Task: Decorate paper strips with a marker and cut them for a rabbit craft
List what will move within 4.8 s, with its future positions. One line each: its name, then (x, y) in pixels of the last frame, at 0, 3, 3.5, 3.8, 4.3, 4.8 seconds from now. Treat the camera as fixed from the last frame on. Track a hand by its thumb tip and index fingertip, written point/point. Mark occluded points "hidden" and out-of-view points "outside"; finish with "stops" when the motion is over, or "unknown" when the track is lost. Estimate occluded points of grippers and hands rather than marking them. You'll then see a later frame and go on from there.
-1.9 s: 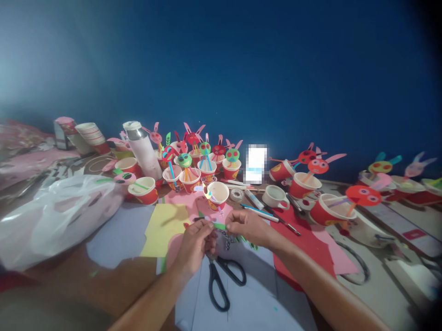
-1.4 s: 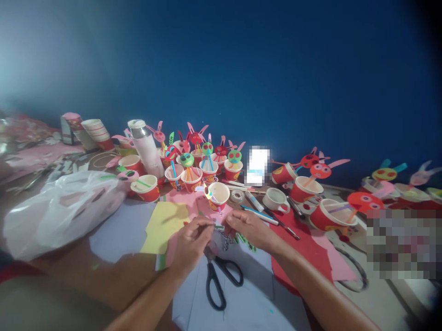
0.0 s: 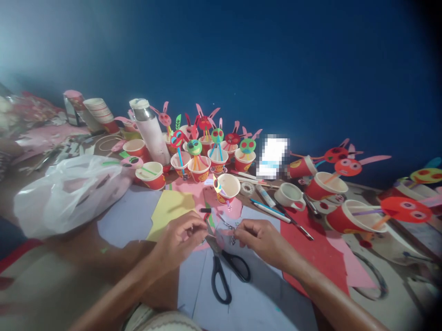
black-handled scissors: (222, 258) (288, 228) (278, 237) (274, 248) (266, 268) (296, 233)
small pink paper strip: (226, 233) hidden hidden (229, 216) (231, 229) hidden
right hand: (235, 230)/(242, 246) (295, 241)/(286, 220) (302, 266)/(265, 238) unknown

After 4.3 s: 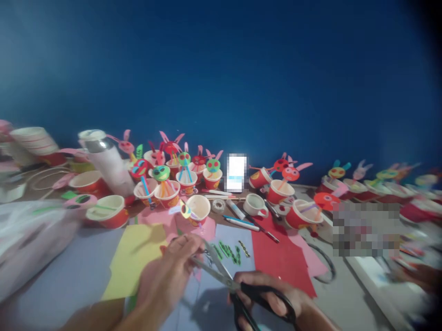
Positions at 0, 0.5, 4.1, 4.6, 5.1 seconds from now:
black-handled scissors: (237, 290) (266, 241) hidden (255, 254) (255, 254)
black smartphone: (235, 173) (235, 173) hidden (232, 174) (250, 178)
left hand: (200, 239)/(198, 246) (201, 259)/(188, 288) unknown
right hand: (275, 305)/(230, 305) (277, 257)/(262, 236) unknown

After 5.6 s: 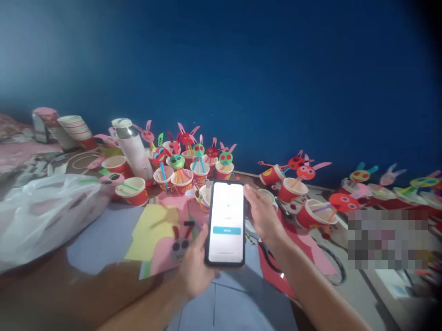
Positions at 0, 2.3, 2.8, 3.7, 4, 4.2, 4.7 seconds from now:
left hand: (209, 222)/(231, 222) (210, 231)/(221, 223) (211, 226)/(227, 223) unknown
right hand: (244, 185)/(235, 190) (226, 234)/(236, 209) (228, 233)/(238, 205) (232, 227)/(235, 207) (230, 228)/(235, 208) (239, 224)/(238, 207) (234, 235)/(237, 212)

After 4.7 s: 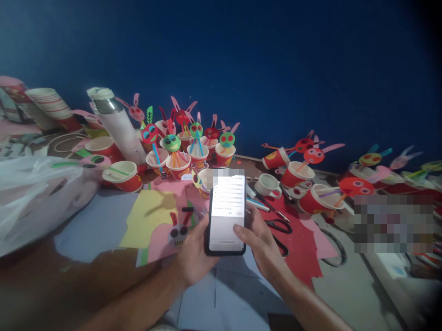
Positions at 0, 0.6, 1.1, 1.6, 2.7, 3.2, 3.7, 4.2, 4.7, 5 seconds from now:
right hand: (236, 224)/(240, 198) (238, 218)/(244, 193) (243, 209)/(243, 193) (237, 214)/(240, 197) (250, 206)/(246, 197) (252, 203)/(247, 196) (241, 212)/(241, 200) (234, 225)/(236, 209) (234, 225)/(237, 208) (242, 218)/(238, 207)

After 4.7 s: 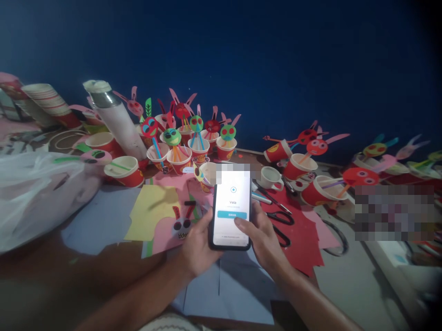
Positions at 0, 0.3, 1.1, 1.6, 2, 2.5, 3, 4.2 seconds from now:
right hand: (236, 216)/(239, 200) (245, 209)/(240, 199) (237, 173)/(260, 143) (229, 170)/(254, 138) (231, 170)/(254, 138) (229, 172)/(252, 140) (259, 191)/(262, 172) (238, 226)/(242, 206)

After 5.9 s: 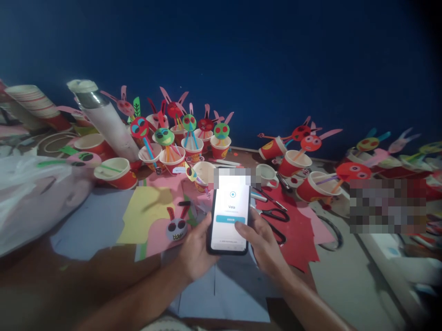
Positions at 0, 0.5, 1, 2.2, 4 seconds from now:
black smartphone: (231, 211) (231, 211) (231, 211) (231, 214) (240, 227)
left hand: (213, 211)/(233, 211) (213, 212)/(233, 212) (214, 211)/(234, 211) (216, 213)/(233, 212) (226, 236)/(231, 222)
right hand: (236, 221)/(234, 208) (236, 221)/(234, 207) (237, 221)/(234, 208) (234, 221)/(232, 206) (275, 195)/(270, 188)

